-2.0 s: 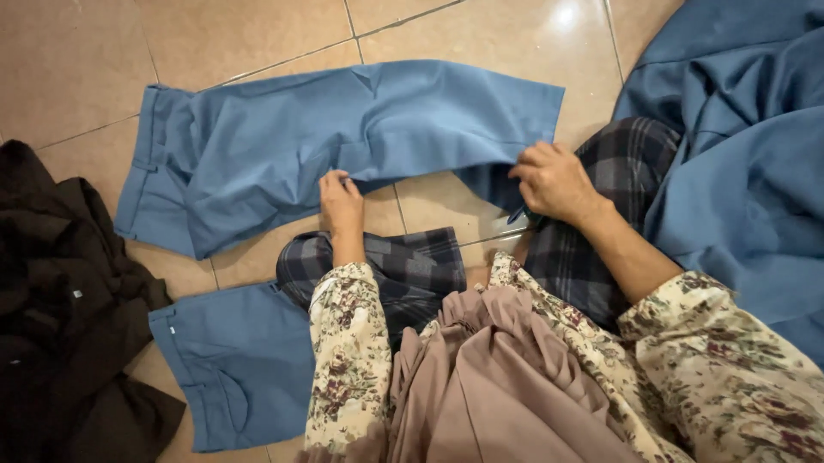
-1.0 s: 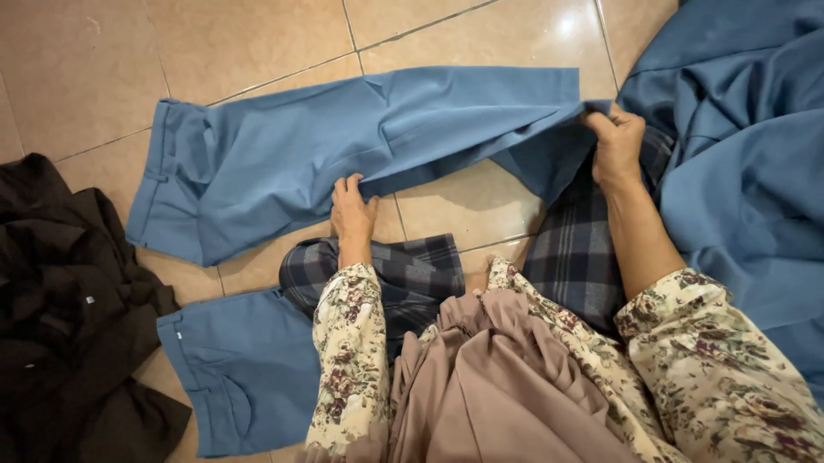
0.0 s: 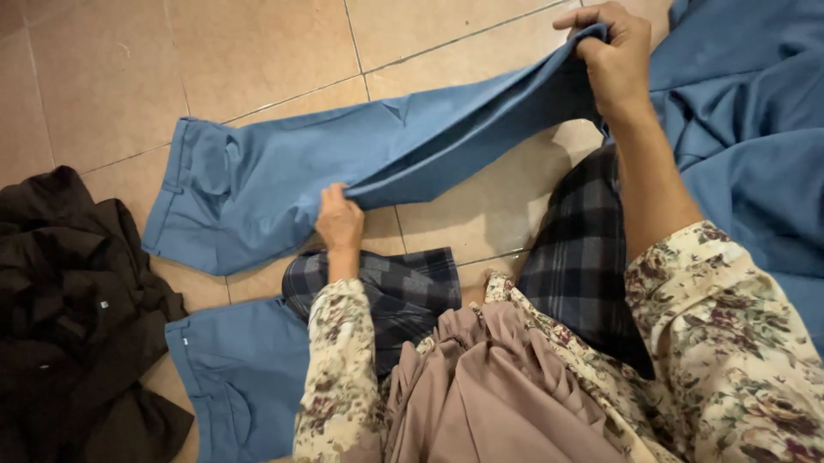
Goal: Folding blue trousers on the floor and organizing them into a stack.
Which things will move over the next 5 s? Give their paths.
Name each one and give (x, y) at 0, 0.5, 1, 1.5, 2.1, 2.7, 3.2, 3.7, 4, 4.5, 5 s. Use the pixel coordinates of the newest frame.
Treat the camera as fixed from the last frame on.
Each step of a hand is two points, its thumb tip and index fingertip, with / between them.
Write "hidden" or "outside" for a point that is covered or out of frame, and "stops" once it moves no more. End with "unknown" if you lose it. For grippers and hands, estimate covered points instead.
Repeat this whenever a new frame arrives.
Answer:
blue trousers: (367, 152) (337, 159) (316, 70) (366, 147) (384, 140) (390, 138) (379, 148) (374, 155) (374, 155) (379, 148) (381, 148)
left hand: (345, 203)/(344, 187) (266, 176)/(263, 164) (260, 166)/(250, 132) (329, 218)/(336, 194) (405, 197)/(401, 189) (404, 197)/(401, 192) (433, 169)/(428, 152) (373, 182)/(353, 166) (461, 164)/(448, 138) (408, 182)/(390, 162) (420, 178)/(403, 160)
right hand: (583, 50)/(561, 23) (547, 39)/(522, 28) outside (577, 139)/(564, 138) (582, 142)/(594, 134) (595, 152)/(596, 140) (518, 128)/(522, 105) (544, 120)/(560, 95) (478, 151)/(479, 125) (574, 118)/(594, 95) (558, 128)/(578, 114)

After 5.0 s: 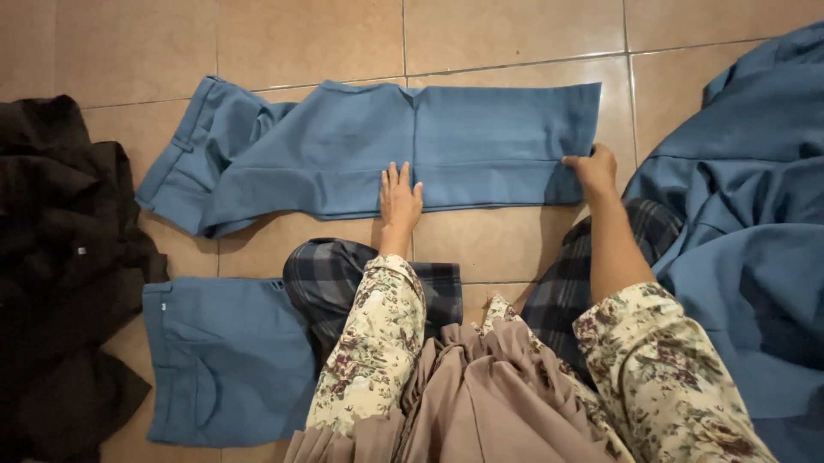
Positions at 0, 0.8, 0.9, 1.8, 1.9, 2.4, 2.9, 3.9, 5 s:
blue trousers: (386, 150) (498, 189) (503, 189) (399, 183) (400, 181) (400, 182) (400, 182) (453, 172) (463, 175)
left hand: (421, 186)/(406, 164) (561, 221)/(554, 188) (571, 222)/(566, 189) (402, 196)/(385, 183) (399, 198)/(384, 184) (441, 215)/(421, 183) (439, 220)/(419, 190) (495, 209)/(467, 182) (345, 124)/(340, 119)
right hand: (565, 157)/(585, 145) (710, 167)/(693, 148) (689, 169)/(671, 154) (479, 188)/(482, 165) (503, 185)/(505, 167) (470, 206)/(471, 182) (525, 181)/(539, 160) (619, 133)/(634, 103) (506, 174)/(517, 148)

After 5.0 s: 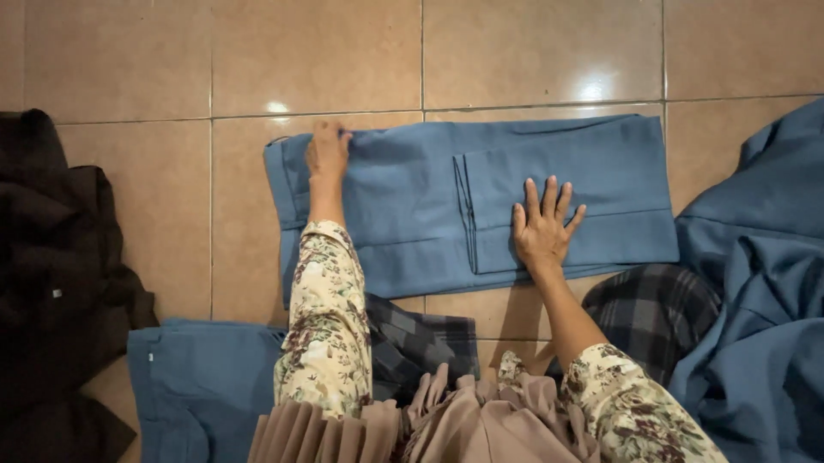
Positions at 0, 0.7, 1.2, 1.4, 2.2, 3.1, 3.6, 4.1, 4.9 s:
blue trousers: (470, 203) (472, 204) (472, 204) (472, 204) (470, 196) (558, 225) (514, 219) (492, 215) (491, 211)
left hand: (348, 136)/(342, 130) (409, 191)/(403, 159) (356, 180)/(336, 162) (460, 216)/(449, 203) (483, 249)/(483, 224) (529, 272)/(532, 243) (523, 259)/(523, 252) (403, 221)/(410, 226) (448, 247)/(408, 217)
right hand: (516, 207)/(529, 182) (517, 207)/(530, 182) (519, 204)/(533, 179) (522, 205)/(536, 179) (642, 194)/(656, 177) (802, 228)/(804, 237) (613, 205)/(610, 185) (430, 233)/(437, 205) (455, 231)/(458, 207)

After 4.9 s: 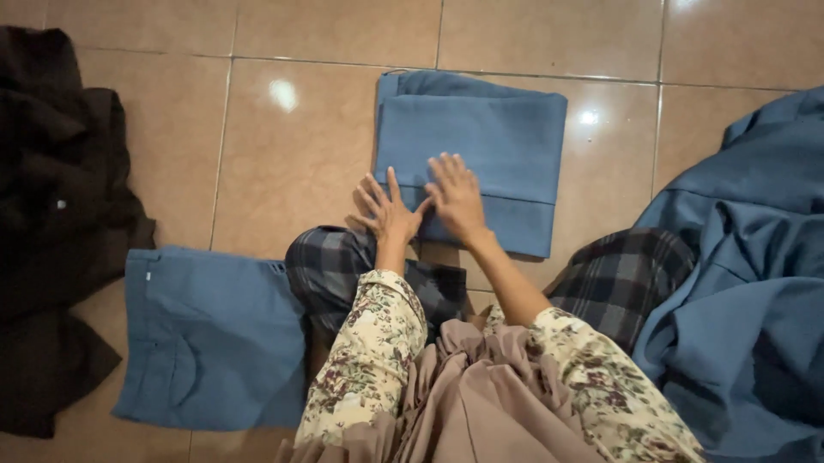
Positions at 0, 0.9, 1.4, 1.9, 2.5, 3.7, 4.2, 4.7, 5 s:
blue trousers: (471, 161) (471, 161) (471, 161) (454, 165) (387, 196) (428, 148) (444, 163) (435, 170) (435, 170)
left hand: (429, 200)/(389, 171) (441, 213)/(387, 175) (439, 208)/(387, 172) (396, 205)/(368, 197) (334, 208)/(329, 207) (417, 208)/(448, 213) (396, 224)/(359, 227) (476, 228)/(472, 199) (412, 204)/(400, 182)
right hand: (434, 183)/(437, 159) (536, 127)/(551, 105) (478, 251)/(490, 208) (479, 255)/(490, 202) (473, 244)/(456, 212) (489, 203)/(475, 209) (509, 212)/(514, 211) (482, 210)/(485, 186) (472, 216)/(478, 189)

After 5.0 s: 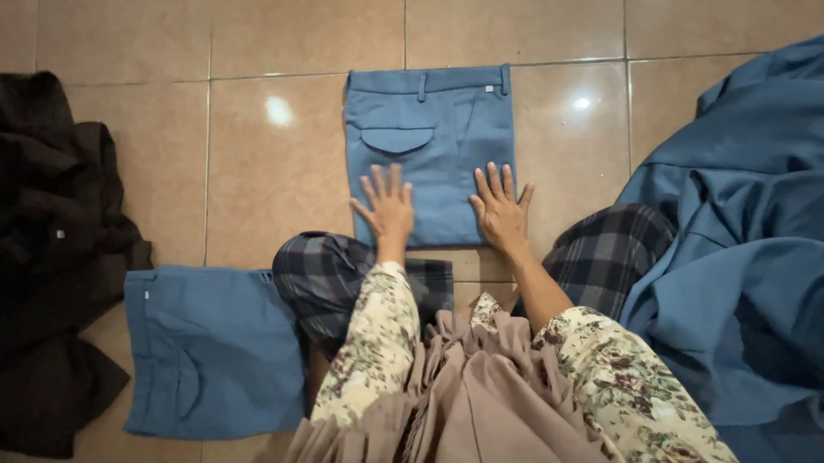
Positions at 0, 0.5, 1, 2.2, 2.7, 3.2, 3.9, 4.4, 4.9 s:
blue trousers: (430, 154) (433, 159) (438, 157) (192, 310) (196, 313) (217, 299) stops
left hand: (412, 189)/(400, 168) (384, 188)/(350, 181) (385, 173)/(373, 177) (225, 359)/(228, 372) (210, 367)/(194, 392) (258, 202)/(221, 196) (418, 140)/(394, 116) (598, 178)/(598, 144) (750, 357)/(791, 334)
right hand: (471, 197)/(476, 171) (491, 193)/(508, 163) (485, 191)/(502, 172) (268, 246)/(240, 223) (268, 246)/(248, 228) (317, 180)/(311, 154) (458, 149)/(469, 123) (621, 198)/(648, 179) (775, 414)/outside

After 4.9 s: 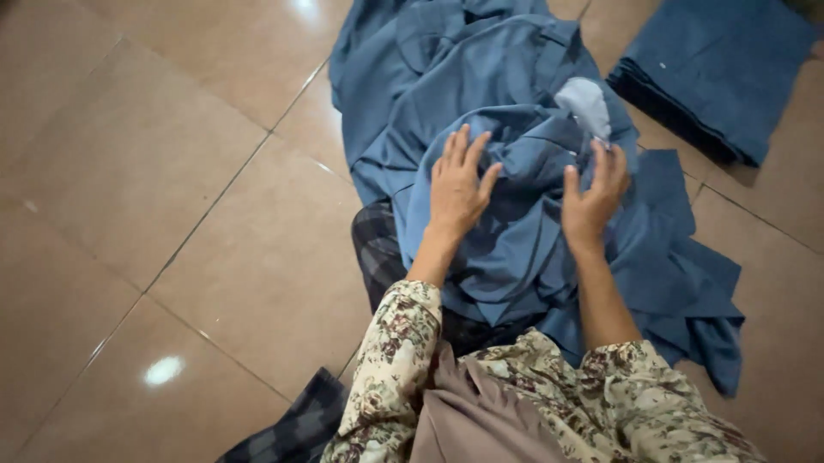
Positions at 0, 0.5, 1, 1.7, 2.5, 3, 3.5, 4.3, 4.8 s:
blue trousers with red label: (521, 219) (499, 223) (474, 229) (503, 220) (478, 187) (455, 177) (414, 193) (351, 195) (318, 232)
left hand: (499, 169)/(486, 135) (452, 179)/(448, 145) (316, 208)/(305, 179) (418, 159)/(376, 154) (259, 182)/(262, 180) (265, 193)/(253, 211) (180, 227)/(172, 246) (181, 393)/(175, 408) (146, 447)/(173, 426)
right hand: (562, 170)/(586, 144) (526, 178)/(546, 158) (453, 167)/(455, 139) (538, 126)/(560, 112) (294, 188)/(279, 154) (322, 223)/(290, 213) (323, 266)/(321, 249) (262, 294)/(246, 286) (192, 349)/(189, 351)

